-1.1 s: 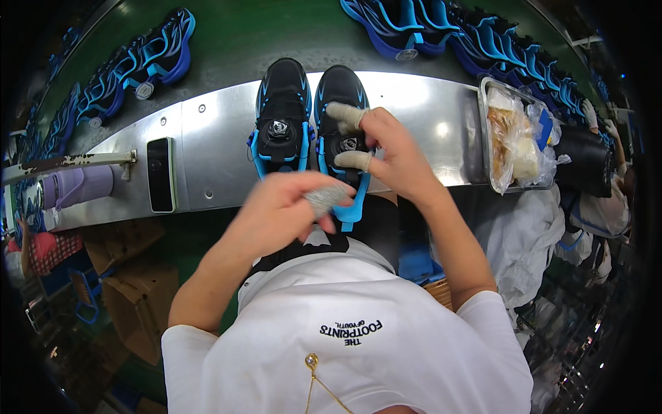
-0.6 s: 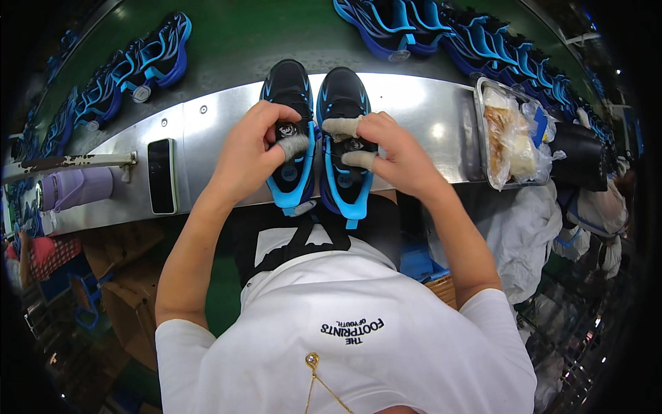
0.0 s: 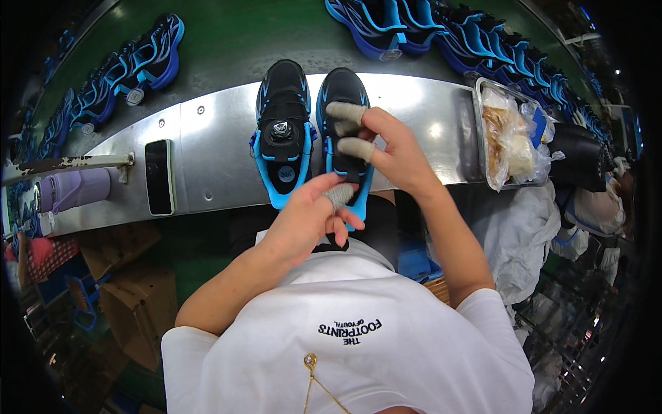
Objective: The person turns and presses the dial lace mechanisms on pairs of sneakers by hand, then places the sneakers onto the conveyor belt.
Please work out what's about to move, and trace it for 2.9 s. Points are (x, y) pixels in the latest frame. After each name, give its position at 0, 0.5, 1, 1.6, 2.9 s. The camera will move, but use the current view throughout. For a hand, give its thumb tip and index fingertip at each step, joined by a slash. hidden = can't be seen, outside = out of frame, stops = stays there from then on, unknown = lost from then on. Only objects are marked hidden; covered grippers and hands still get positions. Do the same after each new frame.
left hand: (343, 189)/(354, 182) (348, 177)/(359, 168) (350, 175)/(361, 168) (280, 143)/(296, 106) (284, 145)/(292, 112)
right hand: (347, 149)/(338, 116) (354, 155)/(343, 120) (345, 159)/(344, 117) (369, 135)/(364, 111) (375, 125)/(363, 114)

